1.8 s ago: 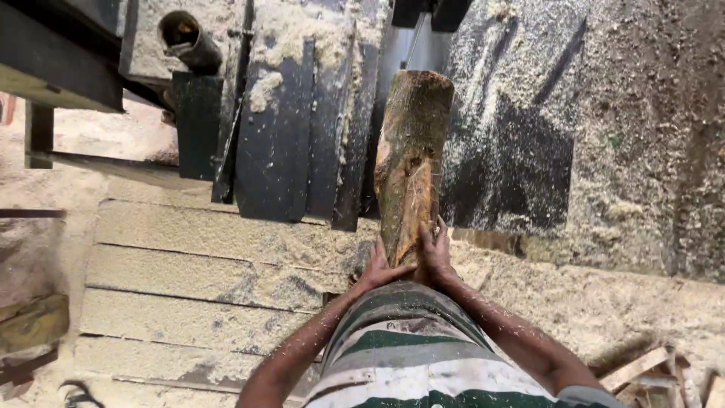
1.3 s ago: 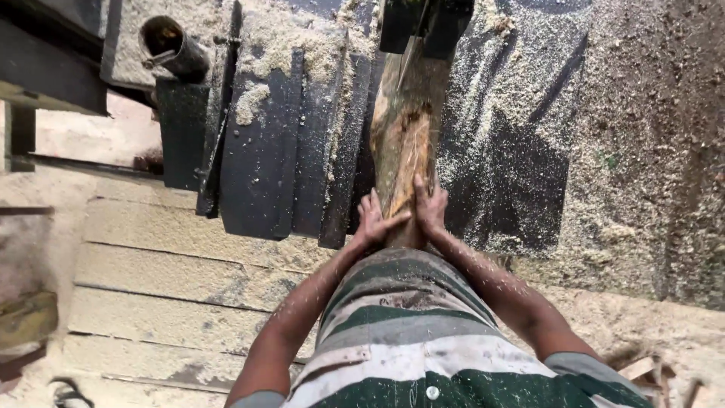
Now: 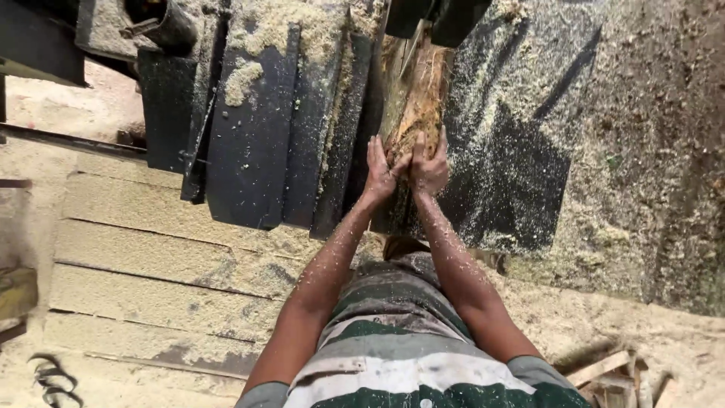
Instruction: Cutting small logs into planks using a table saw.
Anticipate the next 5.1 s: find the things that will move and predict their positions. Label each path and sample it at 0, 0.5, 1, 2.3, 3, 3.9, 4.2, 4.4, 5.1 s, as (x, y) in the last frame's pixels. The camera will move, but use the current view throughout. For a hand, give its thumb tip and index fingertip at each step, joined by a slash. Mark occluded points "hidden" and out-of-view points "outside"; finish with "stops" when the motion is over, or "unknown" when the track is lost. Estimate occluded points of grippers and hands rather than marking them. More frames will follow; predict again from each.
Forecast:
mossy log with orange stripped patch: (415, 91) (415, 66) hidden (441, 125) (396, 185) (388, 119) (380, 110) (387, 106) (380, 61)
left hand: (410, 157)/(375, 134) (409, 121)/(373, 105) (321, 245)/(323, 257) (318, 284)/(311, 281) (360, 314)/(357, 268) (359, 197)/(361, 165) (350, 184)/(353, 160) (357, 180)/(357, 157) (356, 91)/(359, 69)
right hand: (424, 133)/(448, 125) (427, 79)/(453, 77) (462, 21)/(478, 16) (403, 177)/(449, 139) (366, 252)/(411, 223) (357, 146)/(414, 128) (388, 148)/(409, 137) (392, 165)/(402, 160) (459, 167)/(488, 155)

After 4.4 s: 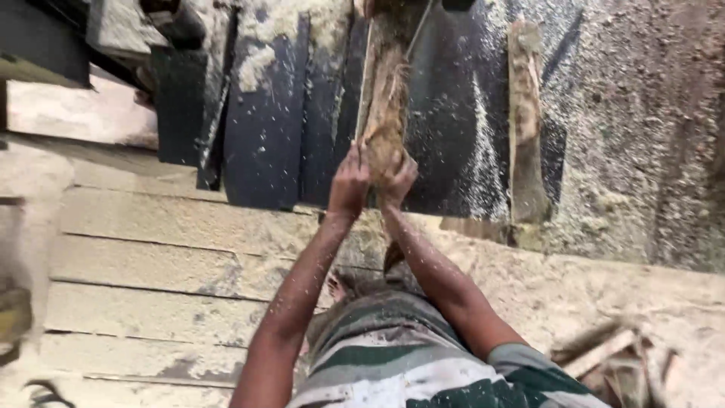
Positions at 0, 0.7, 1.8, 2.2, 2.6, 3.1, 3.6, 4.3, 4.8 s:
mossy log with orange stripped patch: (386, 91) (378, 47) hidden hidden hidden (489, 88) (475, 85) (368, 208) (375, 139)
narrow bark-covered wood slab: (526, 122) (526, 122) (421, 188) (365, 201) (364, 171) (369, 92) (388, 77) (388, 77) hidden
left hand: (359, 165)/(358, 141) (354, 78)/(357, 55) (323, 204)/(335, 205) (327, 270)/(349, 282) (350, 249)/(356, 259) (359, 154)/(367, 161) (356, 205)/(358, 197) (343, 284)/(340, 278) (350, 218)/(353, 225)
right hand: (393, 150)/(400, 146) (458, 150)/(486, 137) (399, 250)/(418, 226) (360, 256)/(371, 228) (364, 227)/(371, 202) (435, 232)/(438, 216) (441, 151)/(490, 126) (344, 322)/(361, 263) (362, 235)/(374, 194)

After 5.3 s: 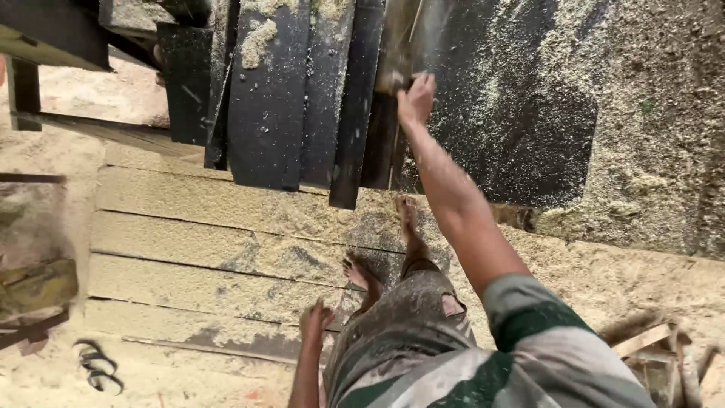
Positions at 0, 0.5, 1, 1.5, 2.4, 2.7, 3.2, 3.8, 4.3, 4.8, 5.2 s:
mossy log with orange stripped patch: (399, 40) outside outside outside outside hidden hidden hidden hidden hidden hidden
short dark brown knotty log: hidden hidden outside outside outside (716, 61) (631, 93) (618, 218) (494, 227) (431, 202) (413, 202)
left hand: (322, 297)/(326, 302) (326, 295)/(327, 301) (343, 261)/(337, 263) (551, 150)/(525, 114) (564, 144)/(536, 114) (544, 169)/(530, 148) (554, 219)/(532, 197) (572, 268)/(540, 248) (482, 294)/(443, 270) (426, 287)/(423, 265) (418, 281)/(379, 244)
right hand: (408, 94)/(418, 77) (423, 201)/(449, 178) (556, 254)/(579, 258) outside (696, 67)/outside (673, 76)/outside (601, 138)/(661, 99) (585, 228)/(549, 209) (477, 254)/(482, 240) (426, 251)/(431, 239) (406, 239)/(430, 224)

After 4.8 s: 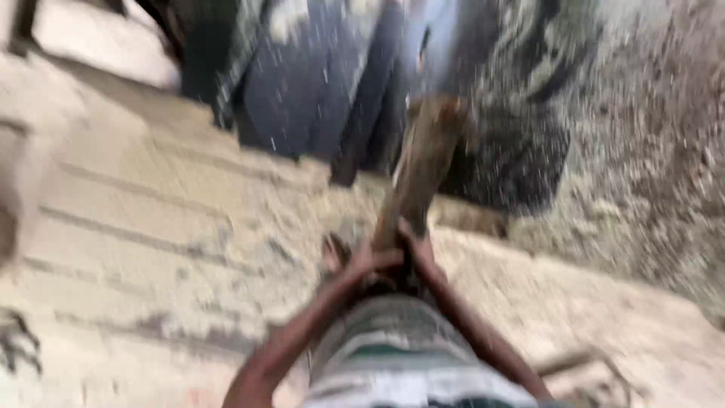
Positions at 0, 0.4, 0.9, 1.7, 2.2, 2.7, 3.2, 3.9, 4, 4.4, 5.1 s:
short dark brown knotty log: (419, 176) (405, 171) (417, 133) (422, 90) (429, 81) (426, 36) (438, 26) (493, 42) (493, 42) (464, 146) (410, 169)
left hand: (402, 265)/(398, 248) (396, 256)/(358, 226) (400, 223)/(368, 193) (410, 164)/(369, 148) (410, 154)/(372, 145) (414, 104)/(384, 100) (342, 257)/(340, 253) (349, 242)/(348, 239) (368, 234)/(364, 228) (454, 243)/(441, 219) (395, 258)/(360, 212)
right hand: (405, 230)/(407, 225) (388, 218)/(407, 211) (395, 182)/(414, 180) (413, 138)/(425, 142) (421, 136)/(423, 138) (429, 79)/(435, 86) (466, 20)/(456, 26) (448, 156)/(452, 151) (469, 147)/(476, 145) (433, 185)/(468, 176) (392, 217)/(419, 206)

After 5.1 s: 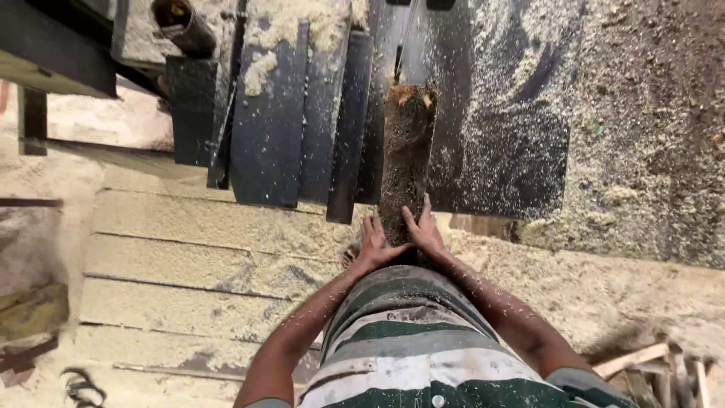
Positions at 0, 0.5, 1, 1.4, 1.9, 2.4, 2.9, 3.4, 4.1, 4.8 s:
short dark brown knotty log: (408, 164) (418, 110) (410, 103) (411, 81) (398, 55) (405, 31) (413, 5) outside (374, 151) (351, 79)
left hand: (412, 249)/(372, 207) (418, 196)/(382, 160) (421, 177)/(379, 157) (421, 164)/(385, 155) (420, 121)/(385, 117) (398, 153)/(382, 147) (351, 248)/(354, 252) (358, 247)/(355, 243) (360, 253)/(351, 221) (346, 174)/(345, 149)
right hand: (403, 208)/(429, 194) (416, 145)/(441, 137) (428, 146)/(439, 136) (424, 157)/(439, 139) (424, 116)/(436, 101) (429, 50)/(442, 37) (445, 40)/(458, 35) (442, 122)/(451, 110) (349, 184)/(404, 158) (340, 116)/(393, 100)

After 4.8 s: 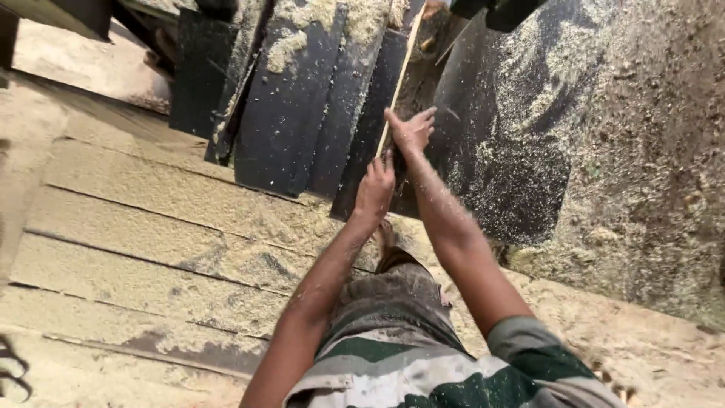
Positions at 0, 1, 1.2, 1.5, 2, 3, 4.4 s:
short dark brown knotty log: (410, 79) (416, 77) (408, 55) (434, 40) (434, 40) hidden hidden
flat metal bar: hidden hidden hidden hidden hidden (264, 117) (221, 131)
left hand: (379, 175)/(386, 150) (394, 136)/(394, 120) (379, 126)/(379, 103) (343, 243)/(341, 226) (274, 295)/(265, 289) (262, 153)/(248, 142) (225, 143)/(228, 149)
right hand: (384, 114)/(438, 110) (432, 142)/(432, 134) (426, 190)/(438, 170) (421, 227)/(438, 204) (432, 202)/(454, 185) (446, 231)/(472, 216) (377, 159)/(384, 146)

